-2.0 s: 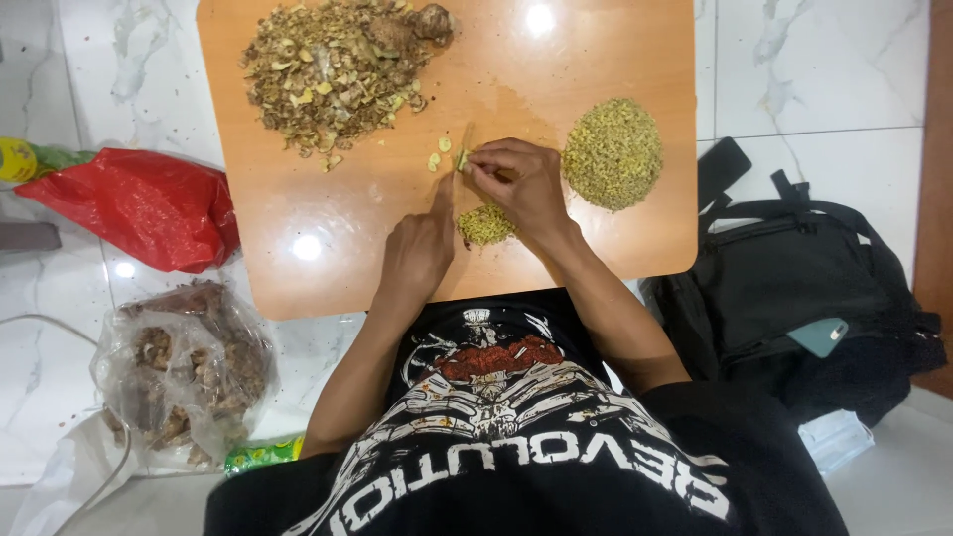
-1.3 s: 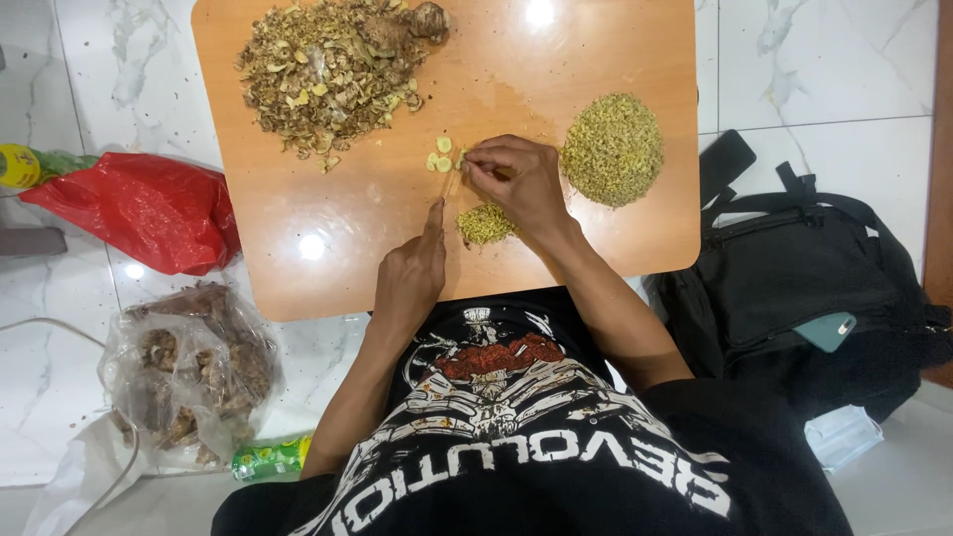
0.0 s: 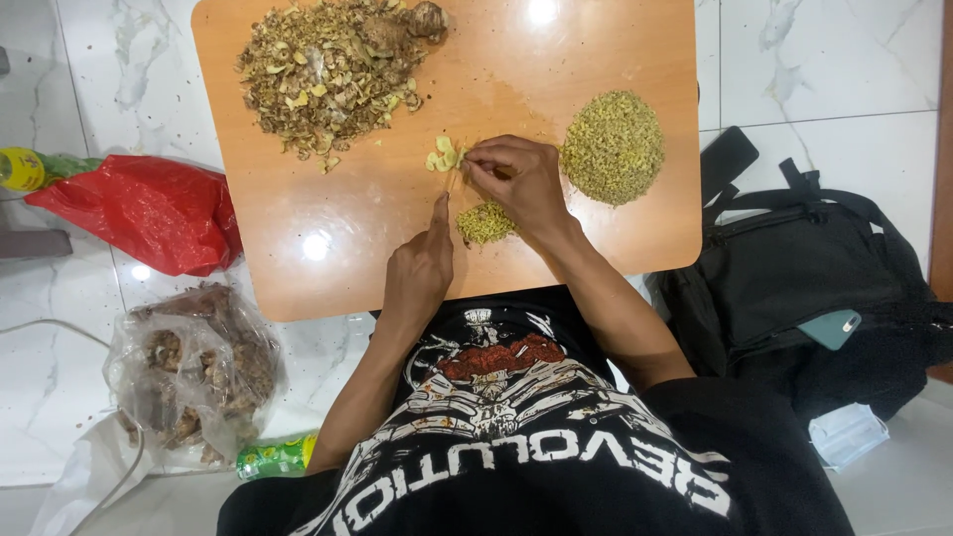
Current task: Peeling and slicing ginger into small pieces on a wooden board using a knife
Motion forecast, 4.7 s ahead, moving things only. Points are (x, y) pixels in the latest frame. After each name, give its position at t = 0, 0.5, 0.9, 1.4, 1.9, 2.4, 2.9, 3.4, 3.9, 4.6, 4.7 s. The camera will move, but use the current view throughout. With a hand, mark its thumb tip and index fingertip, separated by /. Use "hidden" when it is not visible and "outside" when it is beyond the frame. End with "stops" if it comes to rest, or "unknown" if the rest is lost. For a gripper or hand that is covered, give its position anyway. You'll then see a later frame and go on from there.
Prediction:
left hand: (441, 234)/(445, 194) (437, 242)/(437, 201) (436, 244)/(437, 205) (442, 242)/(439, 205) (445, 247)/(444, 206) (442, 229)/(443, 188) (444, 229)/(446, 188) (445, 230)/(443, 190) (442, 236)/(426, 201) (449, 240)/(443, 244) (449, 240)/(445, 244)

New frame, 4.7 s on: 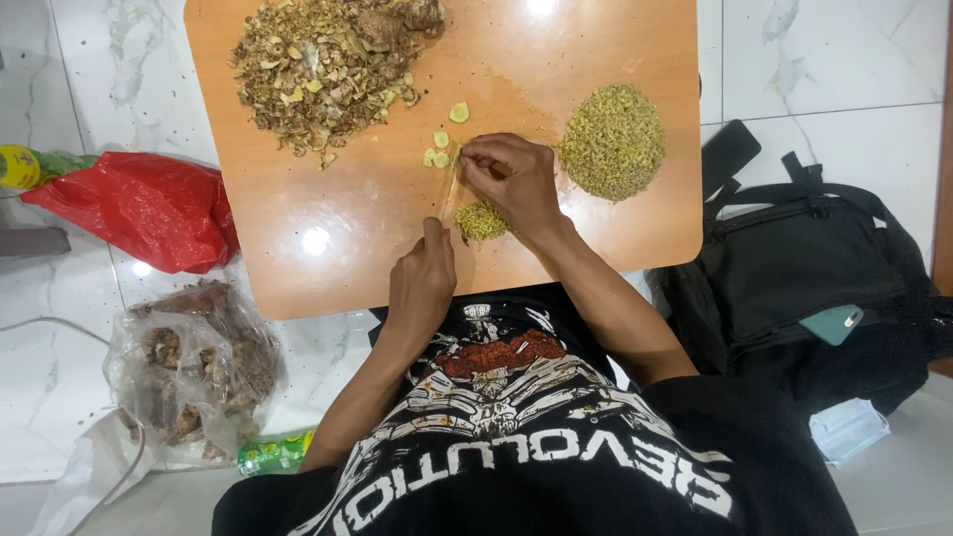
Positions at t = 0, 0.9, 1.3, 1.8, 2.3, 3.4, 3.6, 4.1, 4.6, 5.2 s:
small knife with yellow handle: (448, 195) (444, 194) (445, 189) (450, 190) (455, 175) (448, 196) (444, 195) (447, 189) (449, 192) (447, 183)
left hand: (447, 237)/(443, 241) (437, 234)/(443, 238) (440, 234)/(435, 226) (446, 239)/(443, 233) (456, 220)/(446, 227) (442, 242)/(431, 248) (441, 239)/(432, 247) (446, 240)/(438, 251) (446, 241)/(440, 252) (447, 228)/(438, 237)

